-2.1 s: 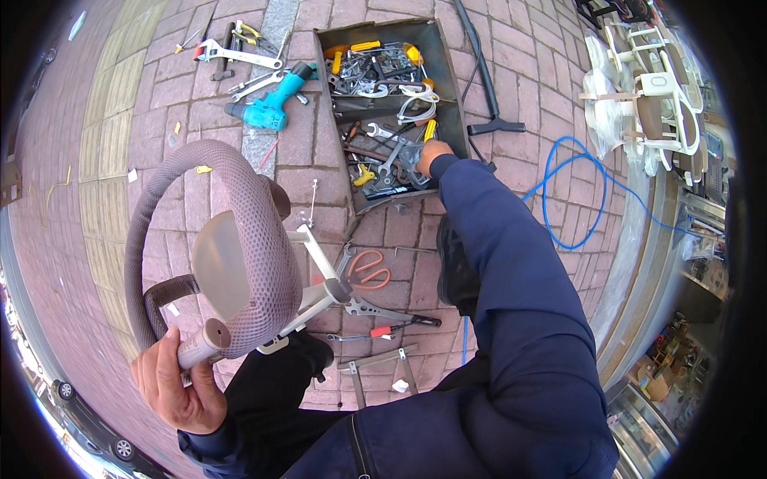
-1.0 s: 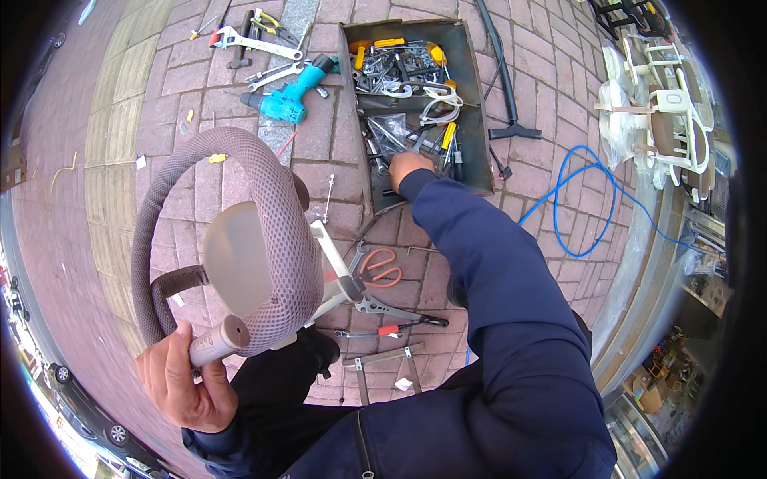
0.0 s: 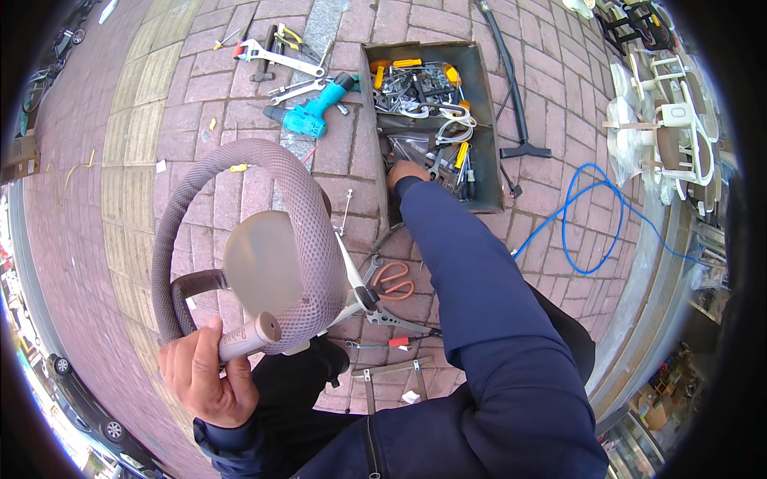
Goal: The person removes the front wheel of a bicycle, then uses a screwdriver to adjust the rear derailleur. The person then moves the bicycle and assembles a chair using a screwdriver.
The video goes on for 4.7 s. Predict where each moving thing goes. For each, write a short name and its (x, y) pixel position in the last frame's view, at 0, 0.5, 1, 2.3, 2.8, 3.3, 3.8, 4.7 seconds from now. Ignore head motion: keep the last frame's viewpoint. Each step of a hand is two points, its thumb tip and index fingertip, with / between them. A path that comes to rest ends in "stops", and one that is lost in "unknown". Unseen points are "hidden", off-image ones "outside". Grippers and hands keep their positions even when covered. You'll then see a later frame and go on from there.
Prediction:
child bicycle seat with padded ring rail: (266, 261) (272, 275) (298, 307) (284, 314) stops
clear plastic bag of hardware: (411, 150) (415, 151) (426, 167) (334, 387) (340, 412) (341, 415) (334, 423) (394, 438)
small steel open-end wrench: hidden (436, 148) (442, 139) (415, 381) (408, 410) (410, 409) (399, 415) (436, 428)
long L-shaped hex key: hidden hidden hidden (323, 370) (335, 396) (336, 400) (345, 415) (385, 435)
left hand: (244, 344)/(212, 319) (258, 356)/(227, 331) (333, 417)/(330, 406) (349, 403)/(357, 386) (325, 403)/(326, 387) (333, 407)/(321, 392) (310, 420)/(325, 399) (382, 425)/(392, 416)
right hand: (392, 175)/(399, 175) (433, 162)/(433, 157) (431, 153)/(438, 157) (387, 401)/(396, 377) (391, 426)/(395, 408) (392, 427)/(398, 407) (381, 428)/(395, 414) (389, 447)/(382, 402)

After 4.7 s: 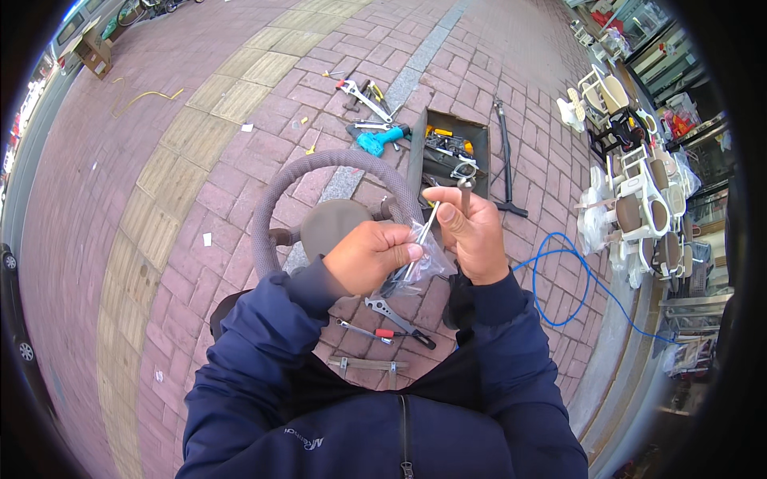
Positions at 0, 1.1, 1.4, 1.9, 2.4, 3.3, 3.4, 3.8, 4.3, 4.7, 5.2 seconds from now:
clear plastic bag of hardware: (425, 257) (409, 247) (376, 221) (397, 230) (402, 214) (416, 224) (417, 224) (395, 203) (396, 197) (455, 179) (432, 196)
small steel open-end wrench: (465, 198) (503, 174) (449, 203) (477, 182) (465, 184) (454, 186) (453, 186) (414, 236) (417, 227) (511, 149) (526, 161)
long L-shaped hex key: (424, 237) (447, 211) (415, 207) (435, 174) (399, 207) (415, 217) (415, 216) (387, 194) hidden hidden hidden
left hand: (416, 249)/(420, 256) (410, 226)/(415, 237) (374, 196)/(385, 204) (389, 212)/(397, 222) (399, 235)/(408, 209) (403, 238)/(406, 228) (404, 238)/(406, 223) (391, 215)/(383, 201) (384, 217)/(389, 202) (395, 241)/(398, 232) (393, 293)/(390, 267)
right hand: (439, 205)/(430, 201) (485, 184)/(473, 197) (447, 218)/(452, 230) (469, 193)/(468, 211) (454, 192)/(448, 204) (437, 203)/(436, 208) (439, 198)/(438, 203) (404, 251)/(414, 228) (415, 237)/(416, 226) (499, 159)/(492, 156) (529, 162)/(512, 158)

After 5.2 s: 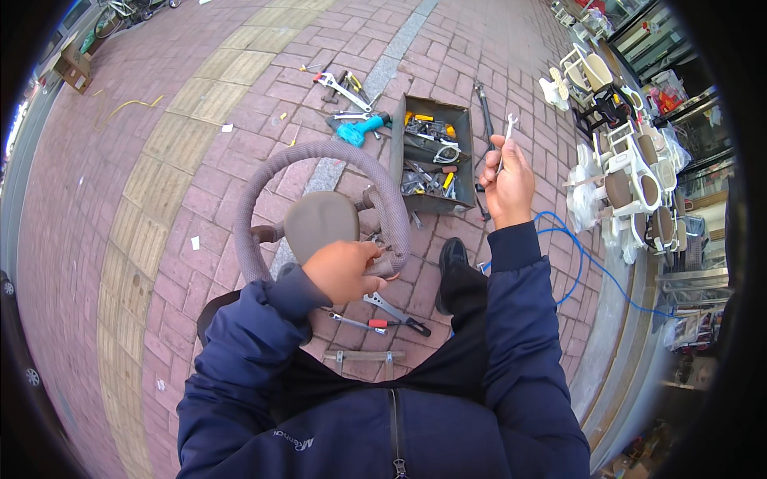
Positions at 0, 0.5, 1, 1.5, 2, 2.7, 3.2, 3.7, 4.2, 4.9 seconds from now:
child bicycle seat with padded ring rail: (322, 224) (327, 217) (330, 196) (325, 221) (322, 230) (325, 209) stops
small steel open-end wrench: (507, 140) (436, 178) (415, 181) (471, 137) (424, 282) (354, 252) (348, 255) (342, 250) (355, 248) (342, 243)
left hand: (380, 283)/(375, 256) (369, 285)/(373, 269) (364, 265)/(376, 244) (377, 277)/(372, 261) (316, 278)/(314, 267) (323, 230)/(331, 215) stops
right hand: (511, 141)/(493, 138) (429, 188)/(436, 186) (420, 187)/(421, 188) (463, 144)/(468, 153) (423, 273)/(420, 276) (357, 256)/(355, 245) (347, 266)/(349, 244) (338, 251)/(339, 237) (353, 253)/(352, 234) (340, 251)/(339, 241)

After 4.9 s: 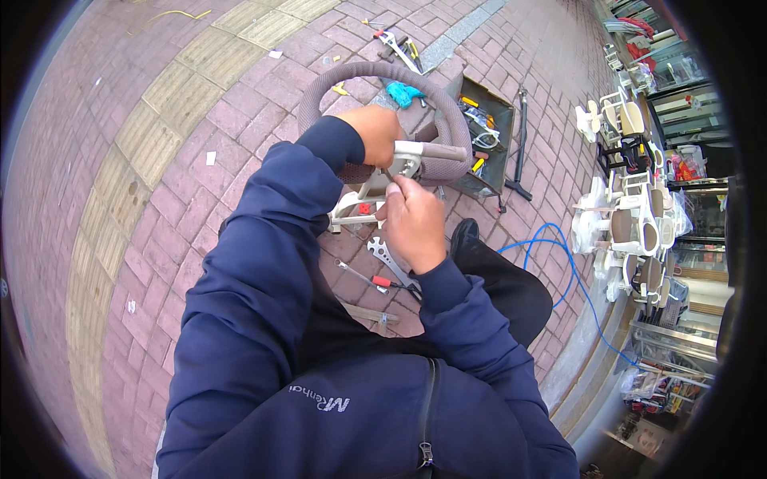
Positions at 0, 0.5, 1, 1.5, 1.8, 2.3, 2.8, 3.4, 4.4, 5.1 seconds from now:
small steel open-end wrench: (394, 182) (388, 194) (392, 177) (387, 191) (387, 190) (390, 186) (415, 187) (426, 162) (396, 208) (421, 180)
right hand: (393, 188)/(389, 180) (388, 213)/(392, 192) (394, 184)/(388, 179) (383, 216)/(392, 191) (381, 219)/(392, 192) (389, 198)/(388, 183) (425, 198)/(421, 189) (429, 165)/(427, 172) (405, 211)/(403, 216) (421, 200)/(426, 202)

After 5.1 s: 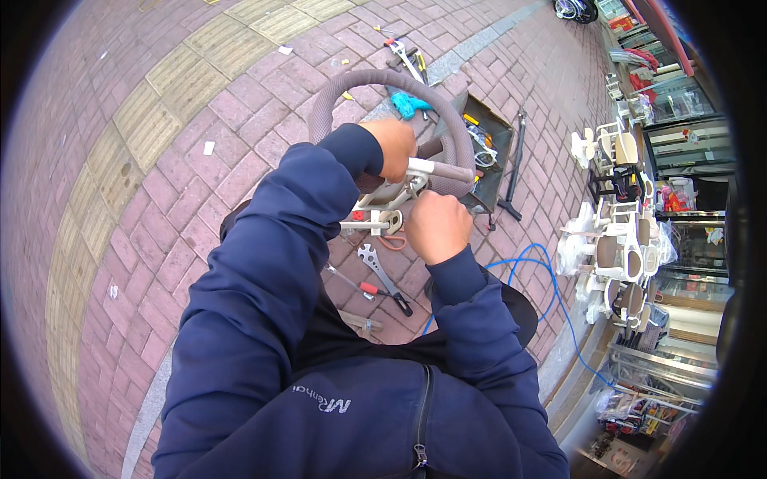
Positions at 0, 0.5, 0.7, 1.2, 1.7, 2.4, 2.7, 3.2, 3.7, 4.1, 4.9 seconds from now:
small steel open-end wrench: (422, 193) (405, 211) (402, 211) (416, 200) (402, 209) (398, 200) (394, 204) (388, 204) (393, 204) (388, 201) (386, 200)
right hand: (420, 212)/(424, 215) (397, 228)/(408, 228) (398, 227)/(408, 229) (409, 220)/(418, 222) (393, 223)/(399, 227) (377, 209)/(385, 209) (378, 228)/(384, 224) (372, 214)/(380, 214) (385, 219)/(385, 223) (377, 212)/(377, 220) (377, 216)/(381, 212)

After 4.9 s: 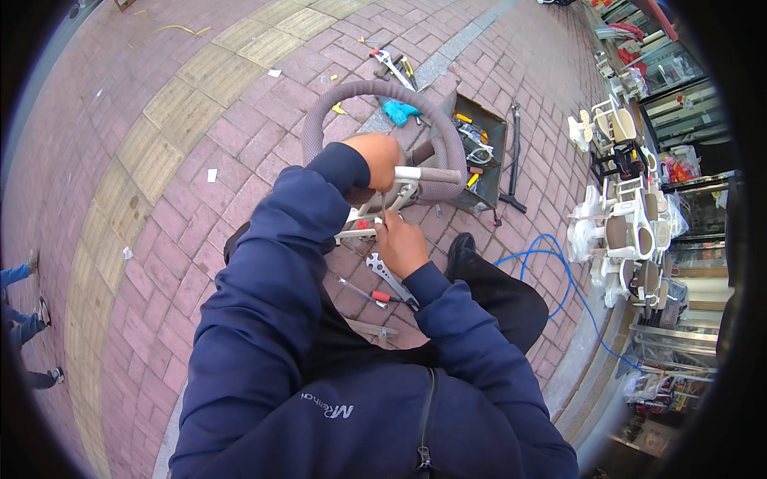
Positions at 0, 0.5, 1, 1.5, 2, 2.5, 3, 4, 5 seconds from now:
small steel open-end wrench: (385, 208) (388, 211) (393, 209) (387, 209) (412, 207) (416, 197) (409, 207) (410, 209) (388, 207)
right hand: (377, 225)/(381, 221) (381, 224)/(385, 223) (390, 223)/(392, 234) (380, 221)/(382, 221) (409, 224)/(410, 226) (419, 216)/(425, 215) (400, 221)/(407, 223) (403, 224)/(410, 225) (377, 223)/(385, 222)

